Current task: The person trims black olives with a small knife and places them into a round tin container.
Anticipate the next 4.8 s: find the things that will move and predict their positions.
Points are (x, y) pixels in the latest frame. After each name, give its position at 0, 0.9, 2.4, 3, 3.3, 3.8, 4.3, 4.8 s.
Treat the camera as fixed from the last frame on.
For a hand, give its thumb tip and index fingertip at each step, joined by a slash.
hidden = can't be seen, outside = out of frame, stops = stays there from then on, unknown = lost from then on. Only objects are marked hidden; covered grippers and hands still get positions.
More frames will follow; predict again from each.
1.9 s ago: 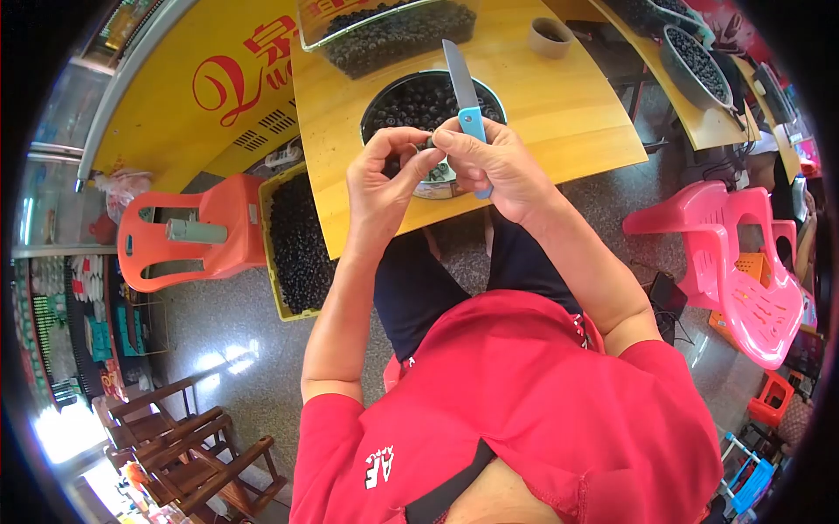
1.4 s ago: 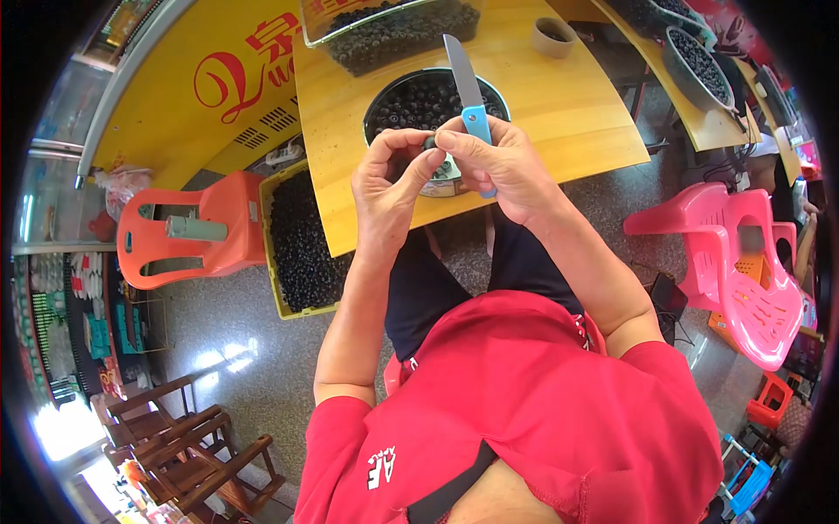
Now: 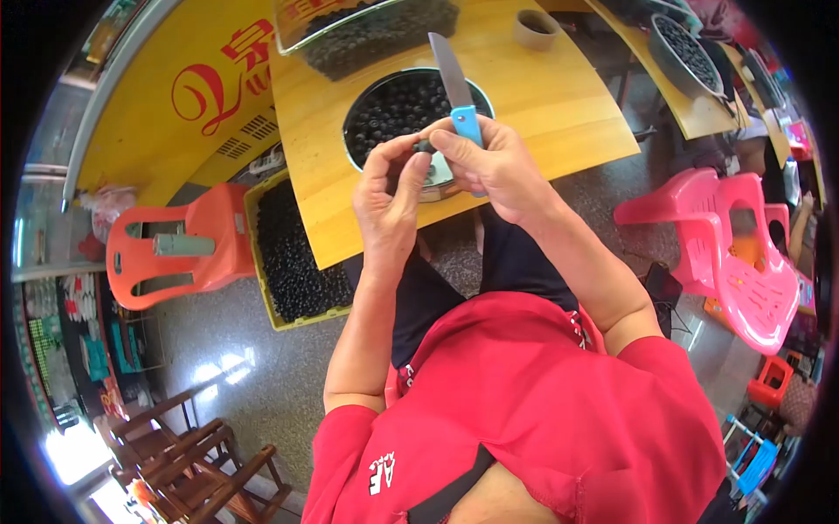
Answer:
small knife with blue handle: (463, 110) (471, 111) (541, 88) (556, 95) stops
black olive: (425, 147) (432, 149) (313, 234) (315, 302) hidden hidden hidden hidden
left hand: (426, 158)/(420, 140) (435, 156)/(430, 143) (310, 243)/(312, 234) (305, 297)/(309, 298) (301, 293)/(313, 293) (322, 185)/(323, 171) (424, 165)/(420, 160) (433, 146)/(425, 140)
right hand: (442, 134)/(434, 141) (450, 139)/(439, 141) (523, 96)/(509, 100) (539, 97)/(533, 100) stops

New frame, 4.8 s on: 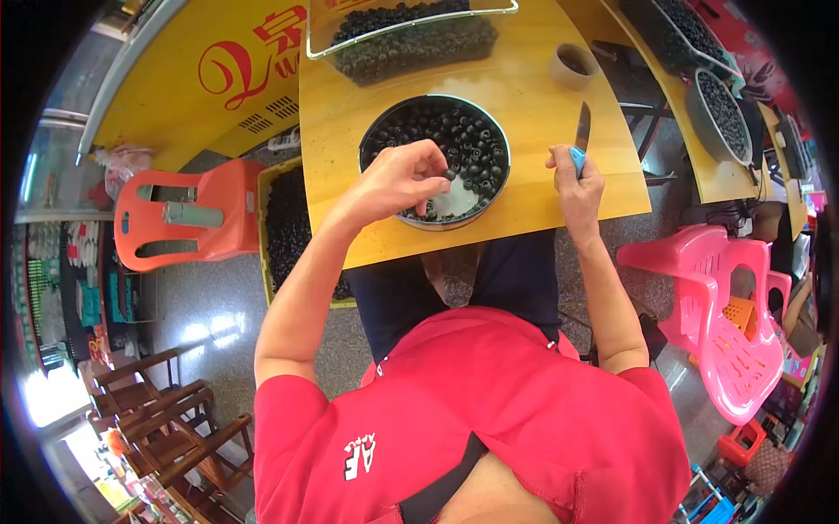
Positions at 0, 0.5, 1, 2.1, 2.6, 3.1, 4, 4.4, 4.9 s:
small knife with blue handle: (578, 151) (483, 150) (477, 147) (454, 183) (472, 158) (473, 160) (448, 185) (458, 173) (457, 165)
black olive: (448, 174) (445, 174) (438, 176) (442, 171) (434, 182) (432, 185) (427, 178) (415, 188) (419, 189)
left hand: (444, 185)/(438, 176) (448, 188)/(441, 178) (434, 192)/(434, 178) (438, 183)/(438, 171) (429, 194)/(429, 178) (430, 196)/(427, 181) (425, 189)/(422, 175) (410, 197)/(408, 181) (419, 201)/(415, 184)
right hand: (558, 151)/(552, 154) (449, 178)/(453, 175) (451, 173)/(448, 175) (464, 200)/(462, 176) (474, 172)/(478, 157) (450, 179)/(447, 197) (458, 195)/(458, 180) (466, 185)/(467, 174) (436, 187)/(438, 201)

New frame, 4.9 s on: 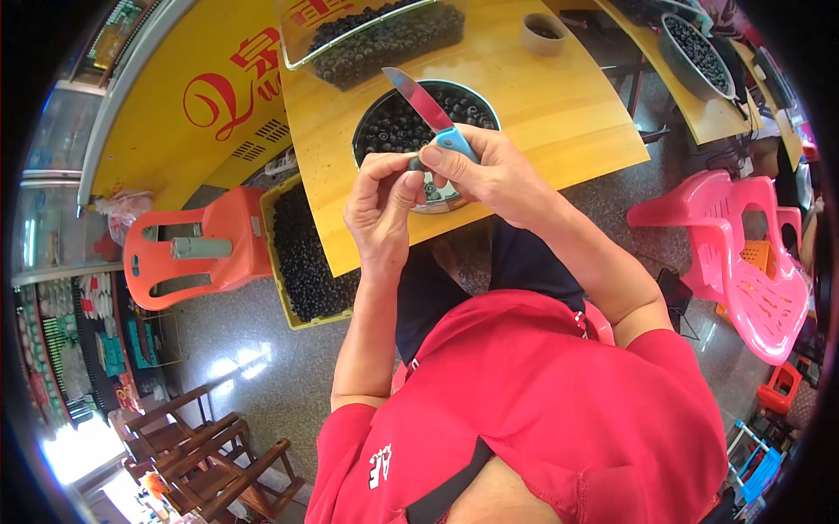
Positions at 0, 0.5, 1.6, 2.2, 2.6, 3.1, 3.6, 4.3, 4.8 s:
small knife with blue handle: (447, 131) (438, 157) (450, 135) (552, 97) (638, 83) (639, 87) (568, 96) (574, 106) (576, 108)
black olive: (416, 164) (416, 158) (421, 166) (352, 128) (334, 105) hidden hidden hidden hidden
left hand: (417, 174)/(410, 159) (413, 166)/(410, 155) (421, 176)/(418, 160) (333, 137)/(345, 144) (297, 98)/(310, 112) (310, 111)/(295, 101) (296, 118)/(293, 114) (301, 175)/(299, 162) (424, 163)/(424, 151)
right hand: (430, 154)/(435, 171) (444, 173)/(449, 159) (432, 158)/(438, 172) (535, 108)/(524, 122) (622, 84)/(606, 90) (624, 80)/(610, 88) (557, 98)/(550, 108) (560, 110)/(551, 115) (560, 110)/(552, 116)

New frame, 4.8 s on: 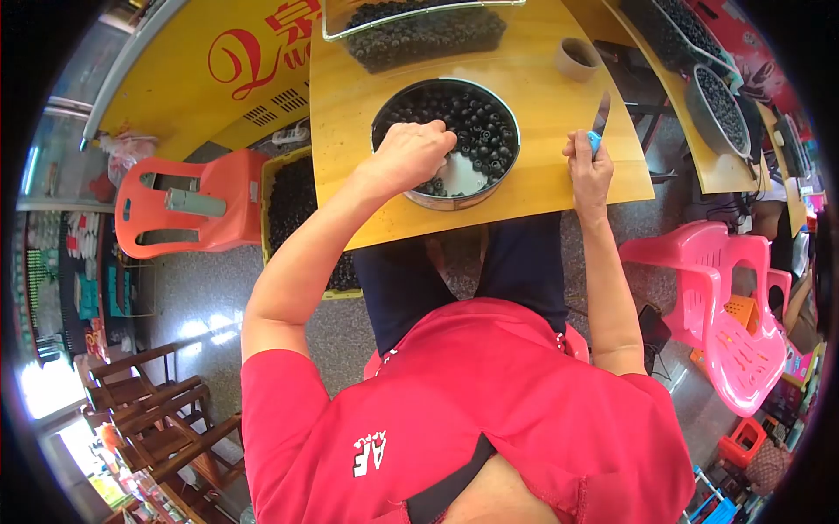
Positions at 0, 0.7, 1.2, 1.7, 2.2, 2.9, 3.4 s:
small knife with blue handle: (595, 135) (502, 128) (491, 137) (497, 150) (476, 178) (489, 154) (467, 183)
black olive: hidden (458, 157) (450, 165) (452, 174) (456, 171) (449, 178) (445, 169)
left hand: (438, 158)/(440, 147) (457, 172)/(463, 138) (452, 178)/(444, 165) (452, 186)/(450, 175) (455, 180)/(455, 170) (450, 193)/(445, 176) (443, 179)/(441, 166)
right hand: (580, 134)/(571, 138) (473, 147)/(470, 152) (467, 155)/(463, 160) (476, 170)/(472, 176) (482, 192)/(486, 176) (464, 179)/(464, 187) (470, 198)/(471, 177)

